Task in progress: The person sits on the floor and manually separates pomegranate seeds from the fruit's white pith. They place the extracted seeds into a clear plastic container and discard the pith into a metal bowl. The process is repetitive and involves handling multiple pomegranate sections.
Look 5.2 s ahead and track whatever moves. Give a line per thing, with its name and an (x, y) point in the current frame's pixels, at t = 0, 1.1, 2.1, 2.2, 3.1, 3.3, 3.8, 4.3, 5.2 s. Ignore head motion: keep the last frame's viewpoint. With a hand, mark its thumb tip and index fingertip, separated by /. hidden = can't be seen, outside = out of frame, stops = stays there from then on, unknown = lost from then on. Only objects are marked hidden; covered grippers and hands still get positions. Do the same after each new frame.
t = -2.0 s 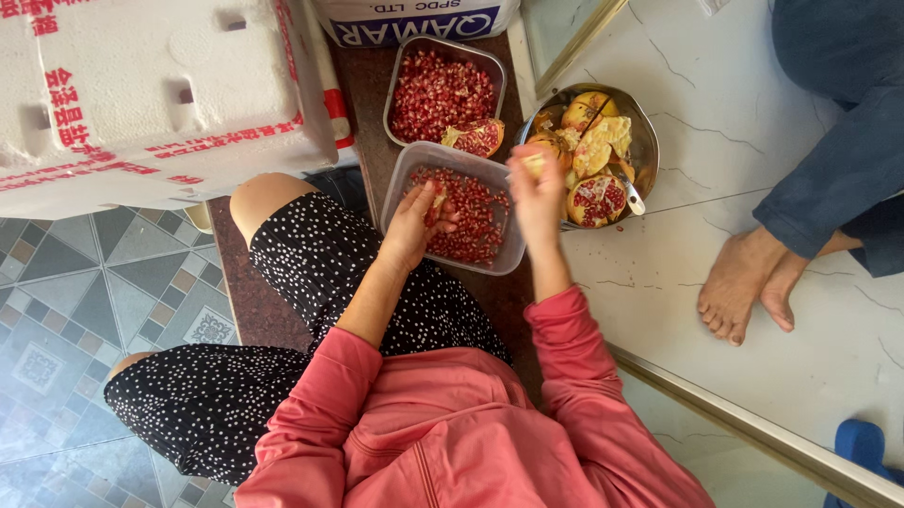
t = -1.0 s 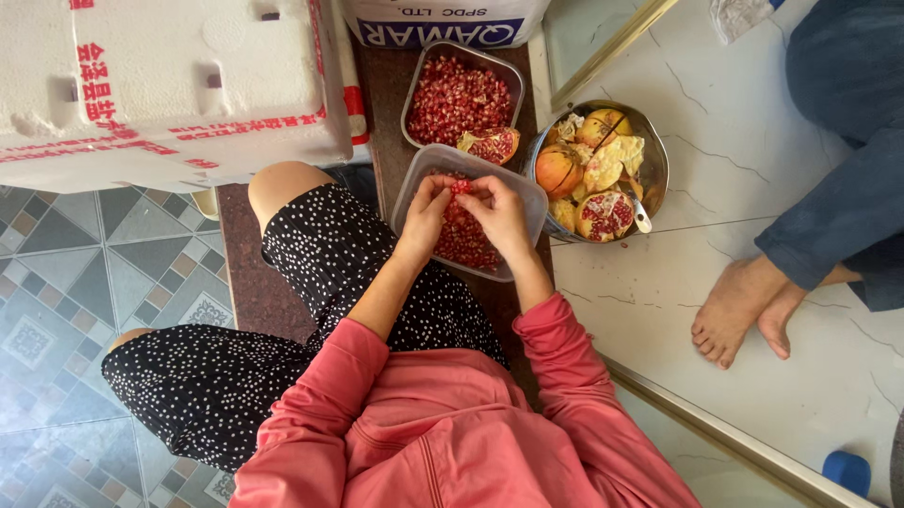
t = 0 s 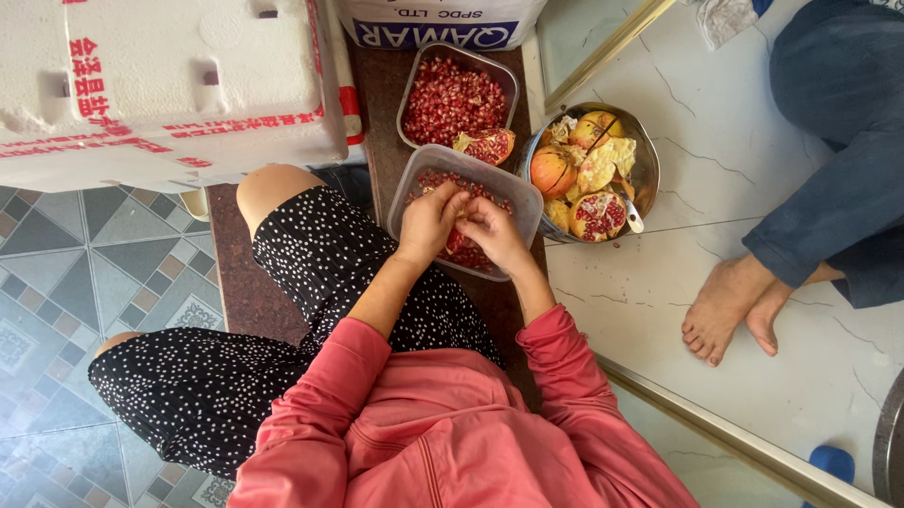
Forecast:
small pomegranate chunk with pith: (456, 231) (463, 213) (475, 233) (475, 231) (482, 231) (558, 207) (545, 208) (478, 209) (459, 201)
left hand: (466, 194)/(458, 199) (461, 198)/(458, 203) (464, 217)/(470, 199) (464, 216)/(470, 200) (462, 209)/(466, 196) (451, 210)/(461, 195) (471, 223)/(475, 208) (474, 222)/(471, 198) (446, 203)/(447, 197)
right hand: (458, 223)/(460, 217) (460, 216)/(467, 206) (469, 213)/(467, 212) (471, 210)/(468, 211) (481, 207)/(481, 205) (565, 185)/(565, 183) (553, 183)/(546, 184) (487, 196)/(479, 192) (465, 198)/(460, 187)

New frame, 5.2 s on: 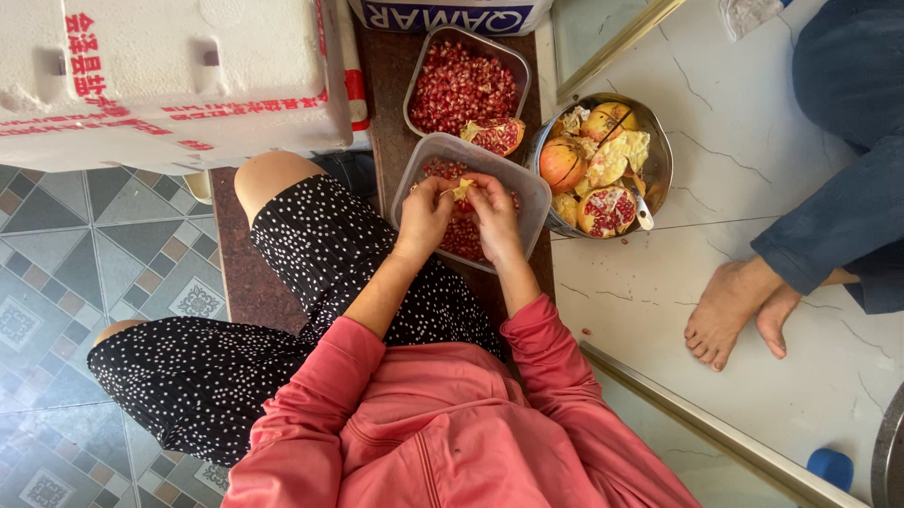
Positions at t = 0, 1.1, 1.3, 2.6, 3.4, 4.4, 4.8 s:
small pomegranate chunk with pith: (463, 190) (464, 204) (464, 202) (453, 187) (460, 189) (448, 179) (464, 196)
left hand: (450, 192)/(451, 187) (456, 199)/(456, 190) (455, 196)/(454, 190) (447, 191)/(444, 187) (456, 195)/(451, 191) (440, 182)/(436, 176) (466, 206)/(462, 188)
right hand: (469, 188)/(465, 177) (471, 186)/(465, 184) (474, 190)/(469, 182) (458, 197)/(464, 192) (470, 194)/(469, 189) (461, 228)/(456, 208) (464, 199)/(465, 191)

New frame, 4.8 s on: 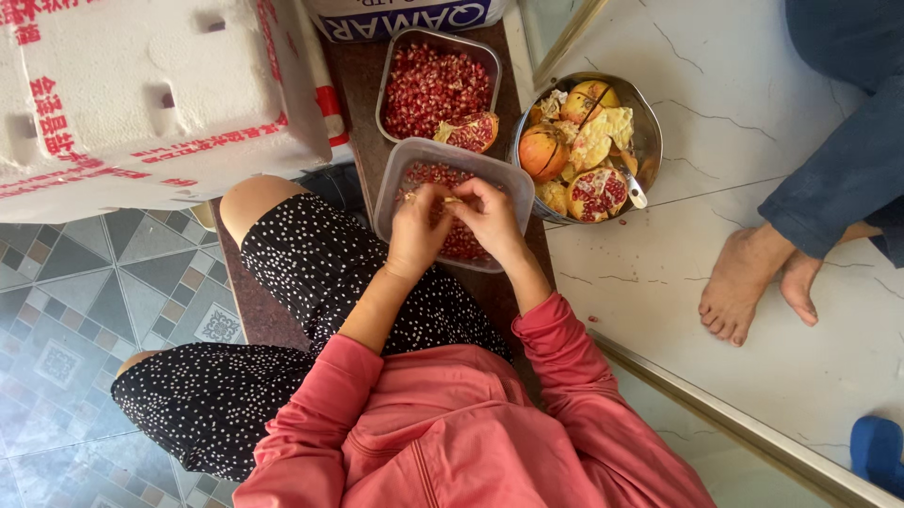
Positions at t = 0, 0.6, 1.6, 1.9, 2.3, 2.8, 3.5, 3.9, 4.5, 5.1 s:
large pomegranate wedge with rind: (470, 131) (470, 131) (450, 178) (445, 195) (446, 191) (460, 186) (444, 192) (430, 197) (442, 202) (435, 200)
left hand: (451, 210)/(445, 193) (459, 215)/(456, 210) (453, 192)/(431, 153) (434, 185)/(435, 174) (423, 179)/(427, 180) (439, 194)/(438, 190) (425, 206)/(424, 203) (425, 208)/(422, 203) (436, 209)/(443, 198) (429, 200)/(439, 197)
right hand: (450, 204)/(451, 195) (525, 114)/(529, 97) (471, 192)/(476, 177) (471, 183)/(460, 172) (475, 177)/(456, 170) (483, 168)/(464, 164) (460, 170)/(457, 160) (430, 189)/(433, 176) (458, 177)/(445, 179) (435, 225)/(435, 166)

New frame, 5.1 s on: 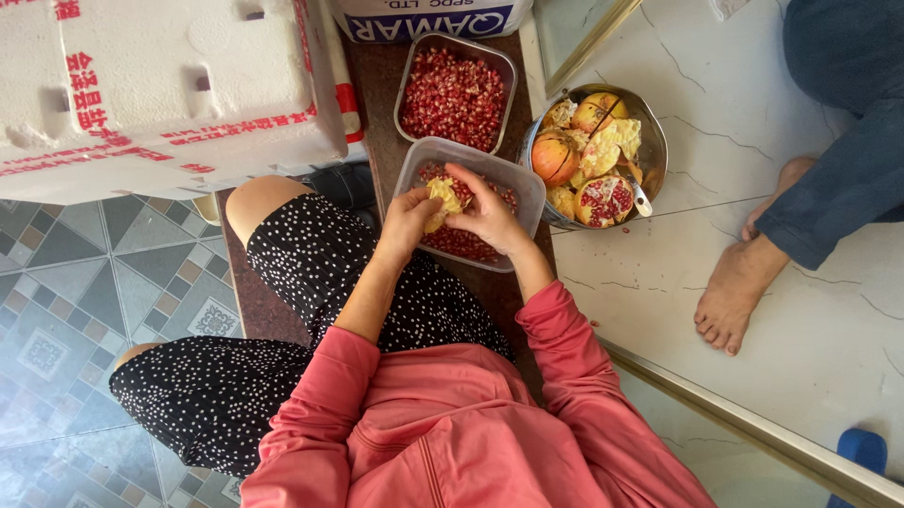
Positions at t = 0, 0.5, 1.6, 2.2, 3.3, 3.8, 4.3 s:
right hand: (443, 223)/(446, 166) (449, 205)/(440, 179) (465, 193)/(462, 179) (455, 196)/(464, 177) (463, 193)/(452, 188) (470, 188)/(460, 187) (471, 195)/(466, 190)

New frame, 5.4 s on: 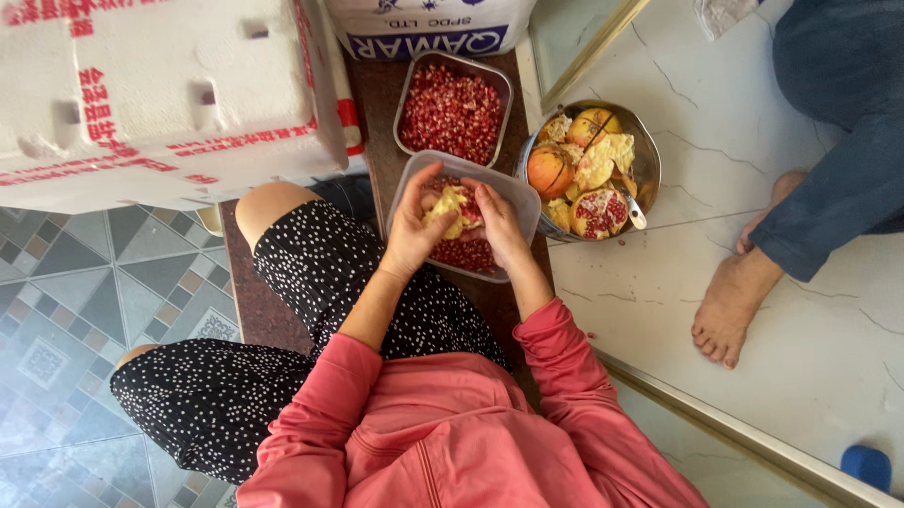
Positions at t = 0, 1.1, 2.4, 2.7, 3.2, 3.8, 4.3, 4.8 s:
left hand: (457, 213)/(439, 162) (441, 197)/(446, 197) (445, 168)/(452, 189) (444, 171)/(444, 194) (450, 197)/(446, 196) (450, 201)/(452, 203) (439, 193)/(435, 201) (425, 187)/(440, 188)
right hand: (482, 189)/(463, 184) (479, 174)/(449, 183) (476, 175)/(459, 178) (477, 175)/(459, 194) (481, 183)/(474, 189) (455, 194)/(452, 192) (450, 221)/(462, 186) (452, 213)/(455, 172)

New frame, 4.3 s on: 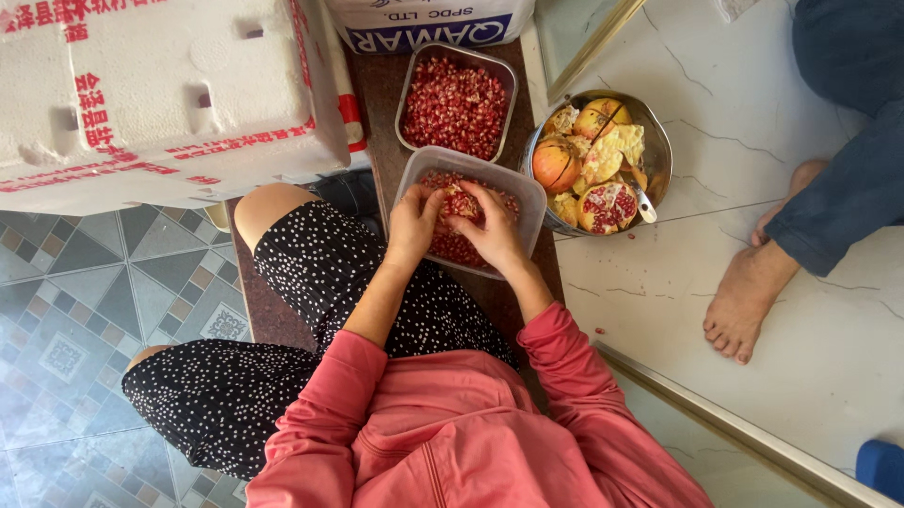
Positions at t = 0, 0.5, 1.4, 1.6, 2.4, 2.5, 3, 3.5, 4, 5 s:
large pomegranate wedge with rind: (456, 205) (446, 196) (446, 211) (445, 216) (458, 224) (454, 225) (449, 207) (442, 191) (437, 190) (449, 200)
left hand: (441, 193)/(438, 201) (427, 187)/(442, 187) (437, 191)/(439, 205) (436, 191)/(435, 198) (458, 218)/(455, 204) (450, 218)/(451, 206) (439, 205)/(438, 192) (446, 209)/(438, 195) (443, 202)/(437, 201) (424, 192)/(419, 196)
right hand: (454, 220)/(465, 184) (455, 213)/(457, 171) (444, 220)/(441, 191) (450, 210)/(443, 191) (462, 210)/(464, 197) (461, 207)/(459, 197) (468, 196)/(462, 179) (450, 212)/(457, 178) (450, 212)/(449, 180) (475, 202)/(464, 180)

